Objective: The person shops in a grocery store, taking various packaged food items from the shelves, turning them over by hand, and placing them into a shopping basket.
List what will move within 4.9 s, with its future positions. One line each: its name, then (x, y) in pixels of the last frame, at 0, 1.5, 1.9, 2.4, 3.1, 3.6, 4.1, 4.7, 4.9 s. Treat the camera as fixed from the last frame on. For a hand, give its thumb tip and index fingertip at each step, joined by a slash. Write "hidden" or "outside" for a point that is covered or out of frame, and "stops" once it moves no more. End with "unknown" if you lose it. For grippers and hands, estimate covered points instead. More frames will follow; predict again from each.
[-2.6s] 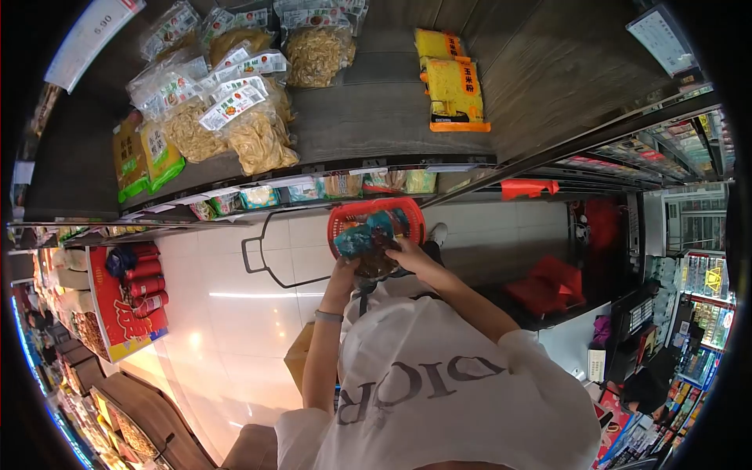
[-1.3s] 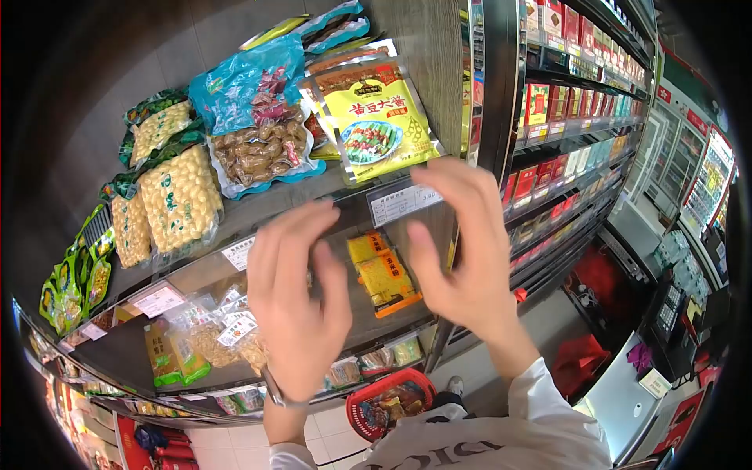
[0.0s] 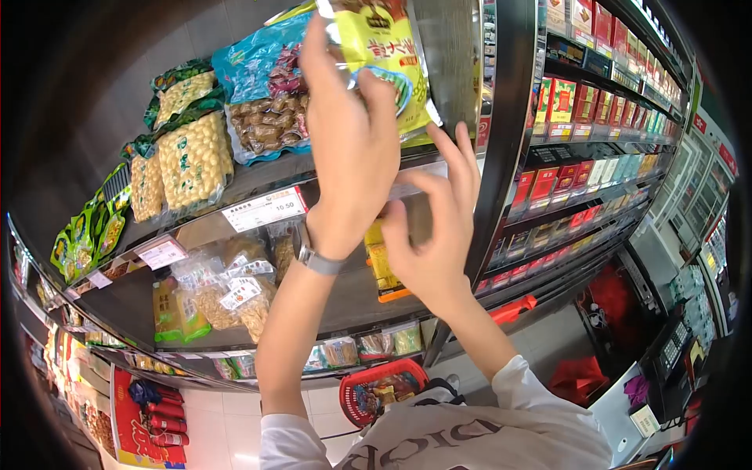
yellow soybean paste pouch: (378, 61) (325, 367) (355, 363) (342, 368) (388, 400) (393, 390) stops
left hand: (369, 75)/(326, 23) (283, 361)/(294, 348) (318, 358)/(321, 348) (312, 366)/(322, 357) (356, 393)/(357, 383) (363, 385)/(371, 386) (334, 370)/(339, 363) (244, 341)/(236, 328) (254, 341)/(246, 327)
right hand: (401, 199)/(410, 175) (374, 365)/(368, 347) (350, 376)/(348, 359) (340, 398)/(329, 379) (382, 385)/(384, 370) (418, 375)/(414, 367) (402, 358)/(398, 352) (262, 332)/(273, 322) (267, 331)/(271, 326)

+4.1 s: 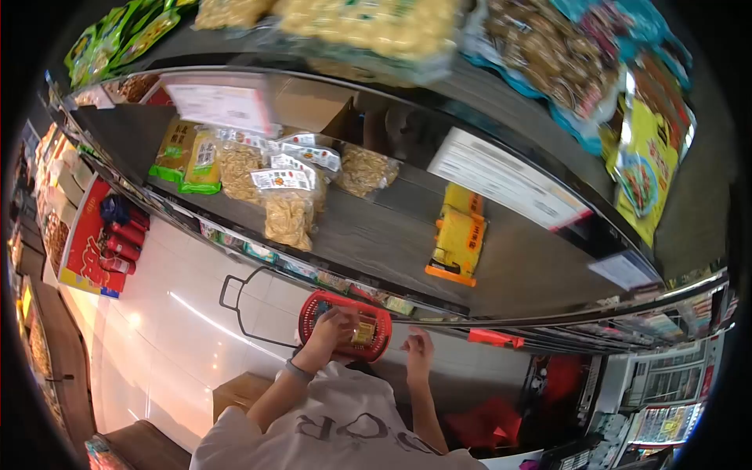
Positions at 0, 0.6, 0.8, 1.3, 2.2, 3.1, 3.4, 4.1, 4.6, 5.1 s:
clear bag of pickled peppers: (288, 206) (288, 206) (285, 203) (227, 198) (159, 253) (172, 258) (211, 263) (224, 281) (301, 322) (291, 319)
left hand: (343, 319)/(353, 314) (257, 233)/(255, 212) (268, 237)/(266, 215) (203, 236)/(204, 203) (186, 325)/(173, 244) (158, 258)/(190, 243) (201, 278)/(200, 235) (216, 286)/(234, 290) (290, 326)/(292, 320) (261, 252)/(269, 249)
right hand: (410, 338)/(410, 329) (287, 239)/(307, 233) (292, 237)/(301, 235) (249, 250)/(255, 246) (182, 311)/(183, 272) (196, 312)/(210, 288) (217, 308)/(229, 296) (240, 325)/(263, 309) (296, 353)/(308, 349) (318, 321)/(317, 314)

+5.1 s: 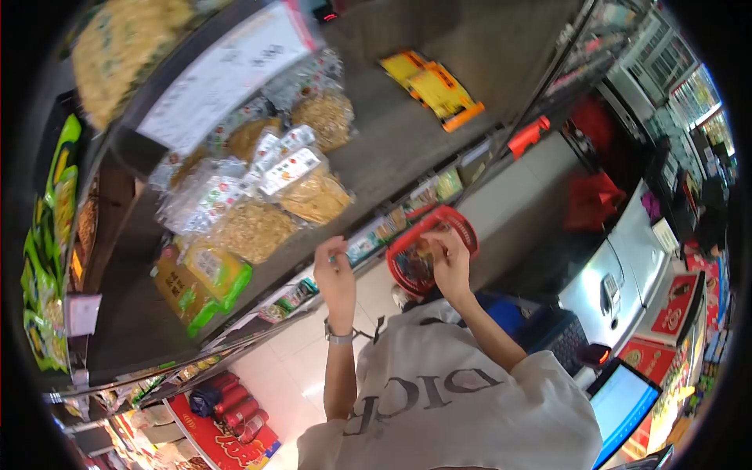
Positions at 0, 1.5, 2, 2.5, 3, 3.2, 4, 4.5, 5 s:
clear bag of pickled peppers: (305, 188) (314, 288) (282, 307) (284, 296) (294, 303) (288, 294) (455, 247) (427, 256) (427, 256)
left hand: (339, 252)/(341, 242) (313, 349)/(300, 306) (359, 386)/(307, 297) (307, 342)/(299, 309) (348, 363)/(283, 292) (312, 331)/(312, 276) (449, 273)/(448, 260) (400, 270)/(403, 268) (328, 333)/(326, 332)
right hand: (436, 239)/(429, 234) (377, 361)/(356, 286) (353, 354)/(325, 332) (355, 340)/(338, 289) (347, 330)/(340, 299) (359, 345)/(342, 321) (462, 279)/(468, 271) (457, 284)/(466, 283) (399, 361)/(404, 359)

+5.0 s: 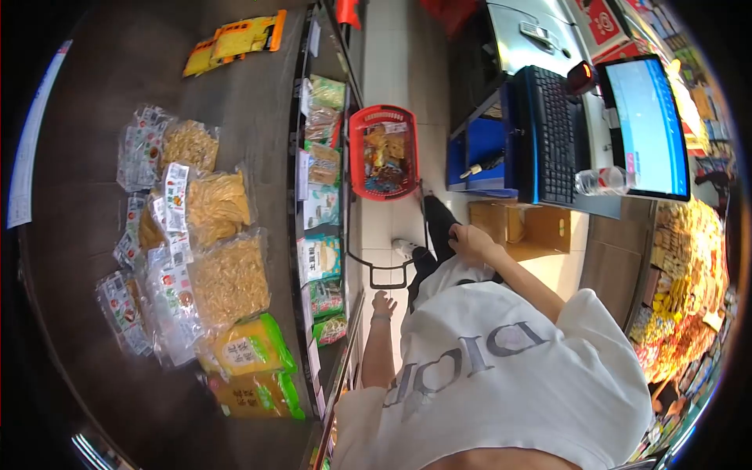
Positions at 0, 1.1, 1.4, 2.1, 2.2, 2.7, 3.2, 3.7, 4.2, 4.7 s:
red shopping basket with black handle: (383, 153) (406, 181) (422, 213) (412, 294) (409, 302) (399, 318) stops
dark yellow pickled cabbage pack with green edge: (253, 394) (253, 394) (253, 394) (253, 394) (253, 394) (253, 394) (253, 395) (244, 375) (306, 411) (387, 386)
left hand: (384, 290)/(382, 292) (414, 285)/(415, 284) (435, 317)/(434, 318) (390, 385)/(394, 382) (389, 390)/(393, 387) (417, 384)/(419, 377) (466, 356)/(463, 353) (427, 367)/(429, 360) (352, 440)/(346, 411) (369, 420)/(367, 399)
right hand: (452, 242)/(454, 236) (503, 311)/(499, 300) (527, 316)/(520, 315) (452, 402)/(445, 403) (446, 403)/(438, 403) (397, 394)/(395, 393) (299, 420)/(277, 417) (276, 395)/(268, 394) (314, 447)/(300, 450) (416, 402)/(411, 407)

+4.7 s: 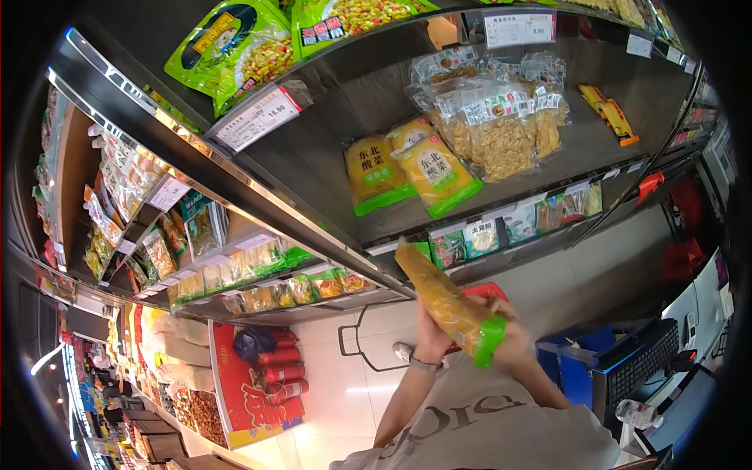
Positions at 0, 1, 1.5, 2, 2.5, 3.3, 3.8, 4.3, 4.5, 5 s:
dark yellow pickled cabbage pack with green edge: (449, 303) (459, 330) (454, 321) (414, 359) (427, 356) (446, 355) (435, 344) (458, 364) (466, 378) (469, 345)
left hand: (418, 289)/(446, 280) (429, 333)/(417, 309) (412, 347)/(403, 321) unknown
right hand: (504, 308)/(486, 311) (485, 299)/(455, 304) (500, 288)/(459, 288) (422, 406)/(429, 317) (459, 370)/(442, 323) (490, 329)/(451, 319) (459, 334)/(441, 321) (472, 325)/(460, 325) (479, 343)/(468, 347) (484, 333)/(478, 322)

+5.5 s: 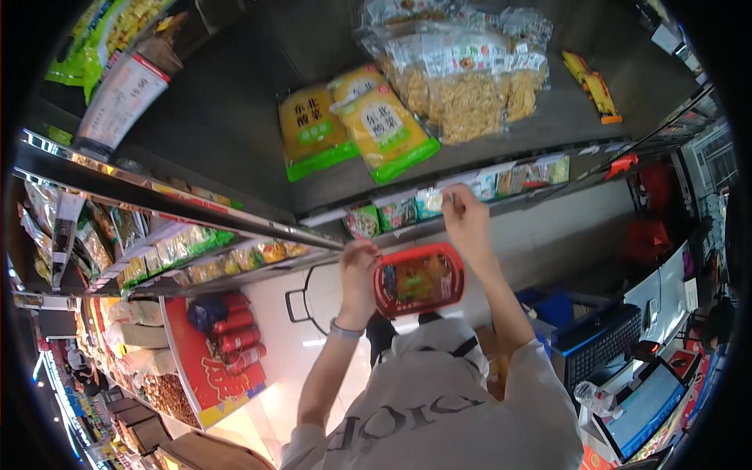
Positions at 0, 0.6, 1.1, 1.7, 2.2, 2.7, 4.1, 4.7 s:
light yellow pickled cabbage pack with white label: (385, 129) (380, 136) (381, 136) (317, 337) (347, 404) (402, 378) (369, 358) (379, 356)
left hand: (366, 251)/(369, 244) (367, 158)/(346, 149) (346, 158)/(327, 139) (250, 441)/(171, 307) outside/(295, 415) (371, 409)/(299, 381) (302, 388)/(330, 361) (356, 368)/(358, 347)
right hand: (447, 200)/(448, 192) (417, 139)/(430, 146) (419, 135)/(418, 133) (496, 450)/(452, 412) (476, 382)/(417, 354) (461, 368)/(393, 356) (367, 354)/(350, 337) (384, 350)/(369, 333)

